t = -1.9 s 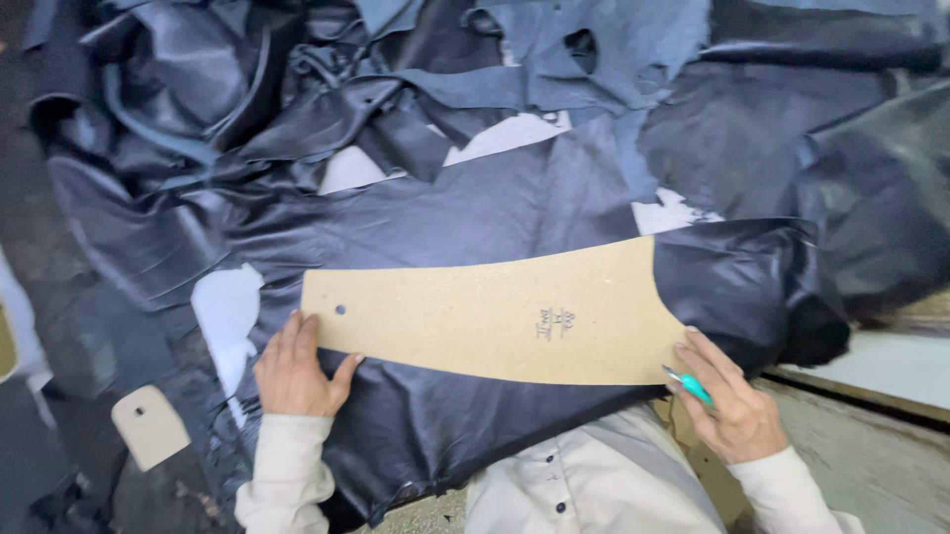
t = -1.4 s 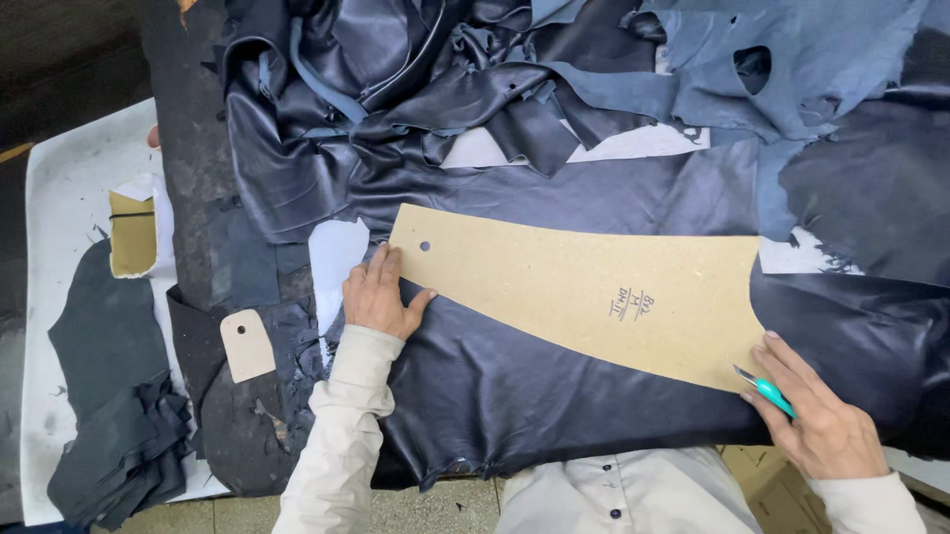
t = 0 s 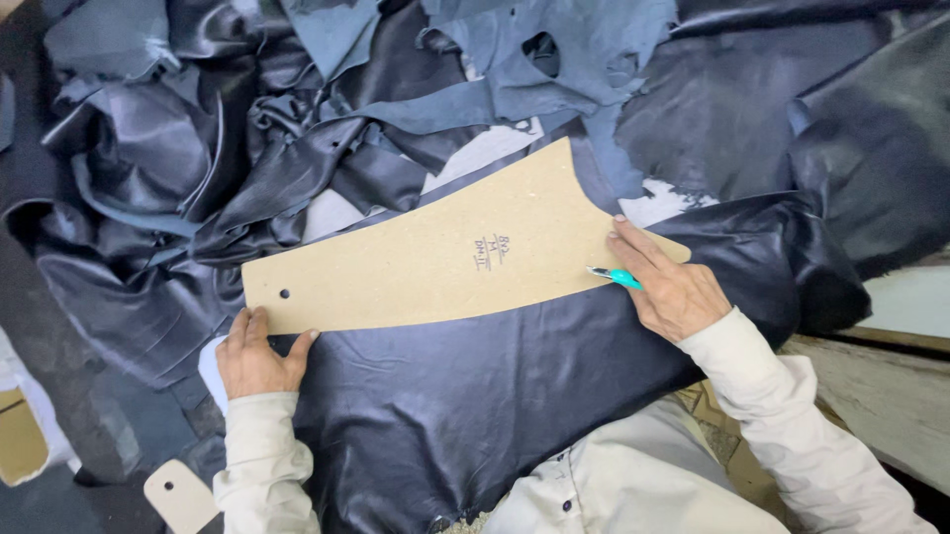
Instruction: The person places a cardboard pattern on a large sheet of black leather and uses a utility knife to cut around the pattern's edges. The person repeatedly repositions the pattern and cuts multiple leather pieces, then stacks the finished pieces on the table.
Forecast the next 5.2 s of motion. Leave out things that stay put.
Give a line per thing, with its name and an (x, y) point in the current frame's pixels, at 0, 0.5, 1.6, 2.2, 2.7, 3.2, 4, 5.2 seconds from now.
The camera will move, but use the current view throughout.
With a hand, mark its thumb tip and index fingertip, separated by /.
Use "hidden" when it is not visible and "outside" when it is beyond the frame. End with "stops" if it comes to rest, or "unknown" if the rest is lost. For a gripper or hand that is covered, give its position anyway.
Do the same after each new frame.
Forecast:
long tan cardboard pattern: (460, 255) (461, 254) (430, 273) (454, 258) (462, 257) stops
turquoise utility knife: (619, 277) (691, 264) (626, 527) (682, 265) (831, 210) (664, 154) (676, 95) (855, 247)
large black leather sheet: (482, 344) (482, 344) (482, 344) (482, 344) (511, 328) (470, 335) (505, 316) (491, 331)
left hand: (312, 336)/(260, 312) (364, 318)/(288, 298) (360, 313)/(281, 290) (359, 317)/(279, 295) (384, 393)/(305, 377) (329, 453)/(254, 474) (330, 459)/(319, 474) (336, 472)/(321, 483)
right hand: (633, 280)/(619, 240) (660, 275)/(688, 250) (606, 463)/(610, 442) (658, 274)/(676, 252) (796, 208)/(825, 183) (669, 162)/(675, 139) (661, 129)/(684, 98) (821, 240)/(851, 245)

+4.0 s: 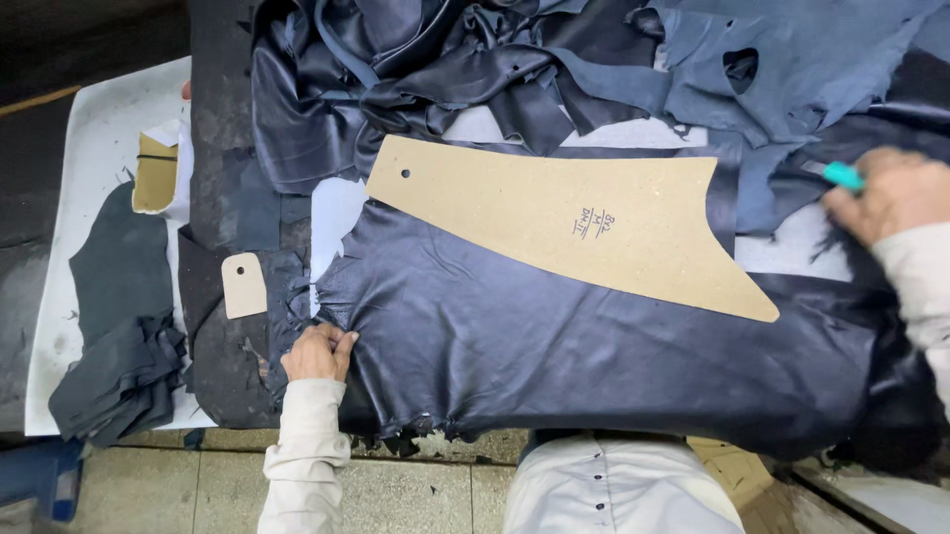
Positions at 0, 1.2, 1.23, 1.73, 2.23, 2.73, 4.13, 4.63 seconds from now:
long tan cardboard pattern: (567, 218) (567, 218) (567, 218) (567, 218) (567, 218) (594, 286) stops
turquoise utility knife: (839, 175) (947, 403) outside outside (764, 358) (511, 303) stops
large black leather sheet: (557, 304) (549, 295) (550, 295) (583, 360) (592, 366) (578, 370) (559, 378) (561, 370)
left hand: (356, 332)/(341, 338) (356, 344)/(340, 345) (355, 348)/(339, 349) (389, 437)/(371, 433) (382, 330)/(364, 330) (430, 183)/(400, 160) (388, 280)/(365, 254) (432, 166)/(419, 159)
right hand: (804, 200)/(845, 182) (913, 379)/(944, 401) (927, 382)/outside outside unknown

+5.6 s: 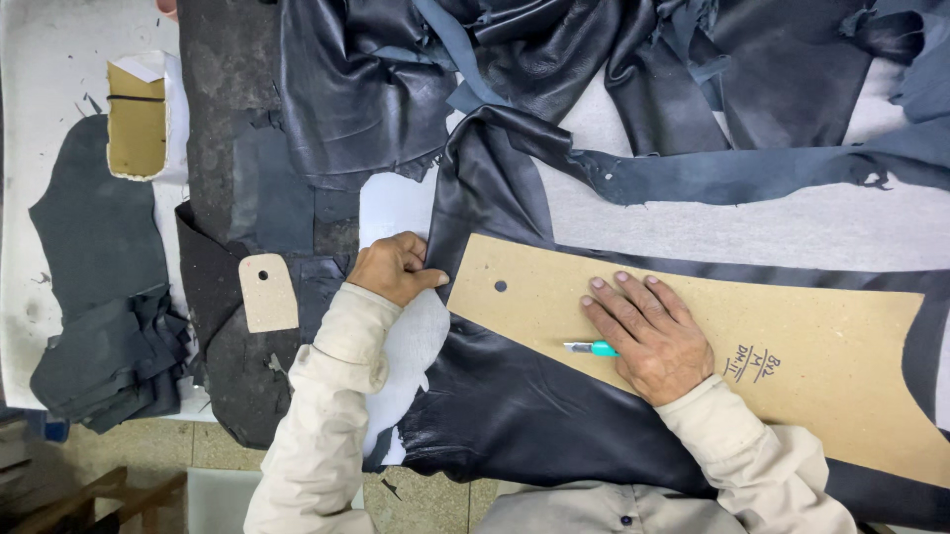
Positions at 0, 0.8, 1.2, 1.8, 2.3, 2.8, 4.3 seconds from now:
long tan cardboard pattern: (710, 344) (688, 335) (630, 321) (671, 333) (689, 334) (683, 334) (668, 323)
turquoise utility knife: (597, 347) (568, 338) (826, 462) (901, 496) (911, 500) (901, 496) (909, 471)
large black leather sheet: (631, 423) (652, 422) stops
left hand: (442, 279)/(423, 259) (452, 307)/(443, 279) (434, 295)/(430, 275) (417, 295)/(409, 273) (426, 307)/(422, 286) (419, 303)/(423, 290) (514, 318)/(433, 277)
right hand: (620, 332)/(587, 298) (585, 324)/(569, 290) (827, 458)/(841, 416) (905, 481)/(923, 460) (906, 474)/(918, 463) (893, 475)/(904, 464) (879, 446)/(930, 449)

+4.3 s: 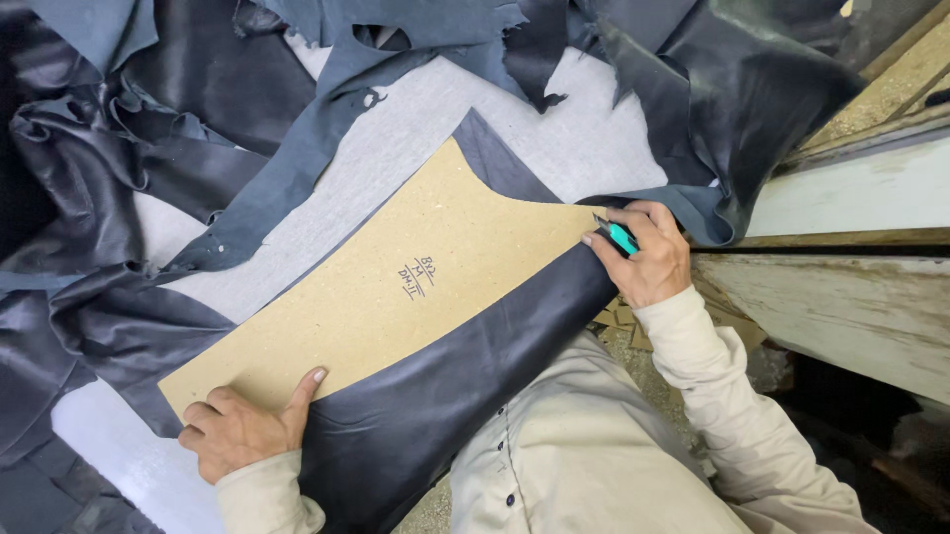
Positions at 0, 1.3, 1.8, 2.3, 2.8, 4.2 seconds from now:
turquoise utility knife: (617, 236) (669, 166) (793, 95) (701, 174) (610, 253) (622, 275)
large black leather sheet: (430, 374) (444, 365) (437, 372) (463, 333) (441, 365) (441, 365)
left hand: (325, 380)/(225, 417) (497, 293)/(484, 262) (557, 267)/(560, 223) (558, 268)/(558, 223) (480, 301)/(449, 274) (390, 337)/(323, 325)
right hand: (591, 236)/(614, 211) (653, 176)/(676, 163) (745, 122)/(804, 58) outside (603, 248)/(604, 215) (584, 272)/(587, 245)

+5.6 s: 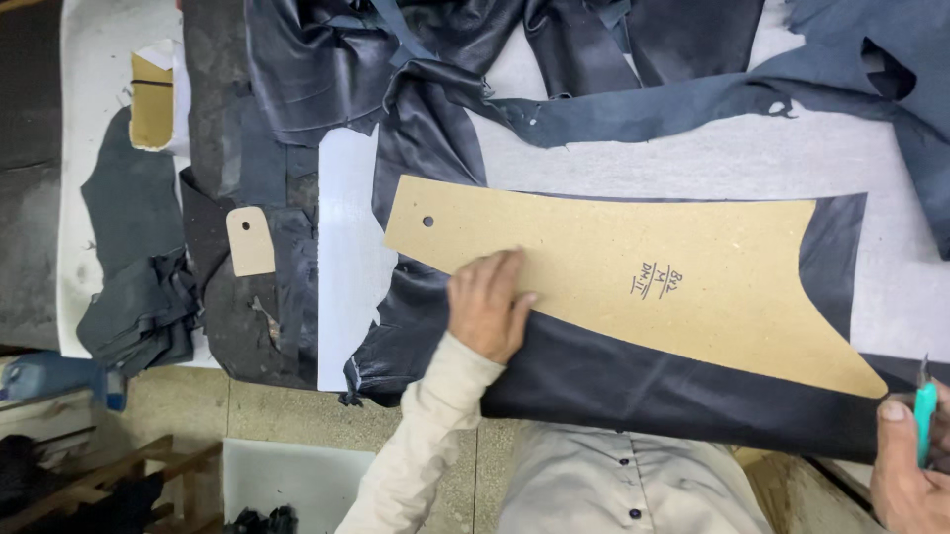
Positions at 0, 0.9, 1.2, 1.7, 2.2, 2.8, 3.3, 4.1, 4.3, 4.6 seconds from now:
long tan cardboard pattern: (623, 270) (606, 270) (613, 266) (604, 266) (611, 265) (618, 265) (639, 276) (633, 274) (648, 278) (636, 278)
turquoise utility knife: (923, 408) (501, 263) (487, 252) (488, 255) (477, 255) (478, 259) (488, 265) (488, 287) (488, 292) (569, 319)
large black leather sheet: (601, 356) (533, 356) (526, 343) (528, 347) (534, 343) (551, 345) (596, 359) stops
left hand: (529, 291)/(512, 247) (411, 221)/(399, 217) (400, 233)/(391, 235) (395, 247)/(387, 226) (480, 181)/(499, 158) (491, 179)/(501, 168) (452, 222)/(503, 203) (435, 267)/(517, 210) (450, 250)/(520, 210) (617, 294)/(645, 287)
right hand: (881, 411)/(899, 400) (509, 269)/(498, 232) (482, 259)/(477, 207) (467, 260)/(480, 209) (463, 260)/(474, 209) (463, 263)/(475, 213) (493, 283)/(486, 251) (439, 292)/(426, 257) (501, 319)/(485, 280) (512, 350)/(509, 330)

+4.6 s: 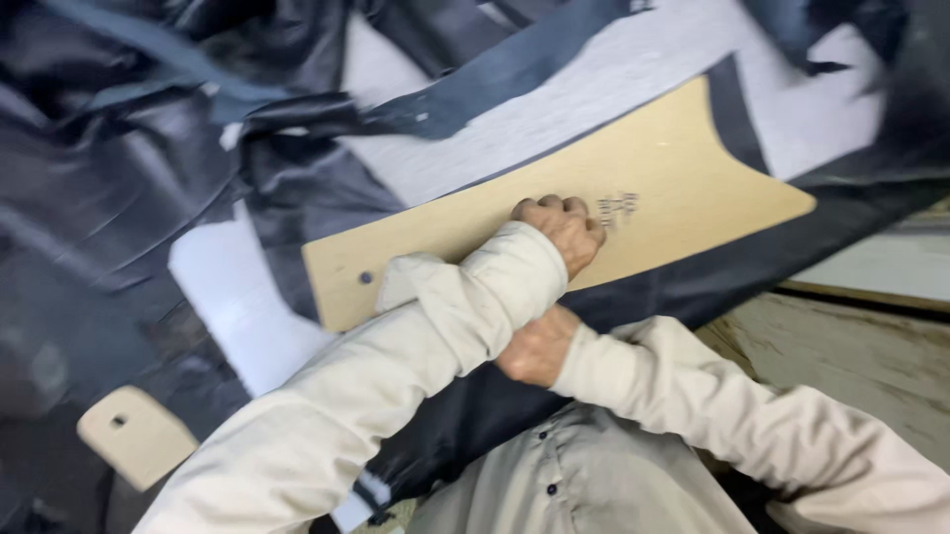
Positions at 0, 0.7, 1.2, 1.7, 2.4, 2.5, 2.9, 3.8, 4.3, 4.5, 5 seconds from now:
long tan cardboard pattern: (572, 220) (532, 238) (526, 231) (538, 225) (527, 235) (529, 234) (533, 228) (527, 229) (553, 225) (572, 219) (574, 219)
turquoise utility knife: (556, 289) (747, 240) (840, 212) (715, 122) (718, 167) (732, 172) (780, 210) (787, 242) (832, 208) (632, 186) (327, 234)
left hand: (565, 242)/(582, 223) (551, 243)/(607, 234) (538, 238)/(603, 227) (628, 228)/(629, 110) (631, 236)/(632, 118) (630, 235)/(634, 115) (612, 238)/(615, 114) (611, 236)/(611, 114) (602, 236)/(600, 169) (490, 283)/(415, 240) (504, 282)/(384, 256)
right hand: (507, 351)/(493, 335) (769, 262)/(741, 233) (867, 232)/(839, 203) (705, 134)/(721, 104) (738, 199)/(729, 163) (754, 205)/(741, 170) (813, 239)/(794, 199) (784, 276)/(801, 243) (823, 224)/(837, 203) (641, 193)/(637, 176) (370, 243)/(328, 223)

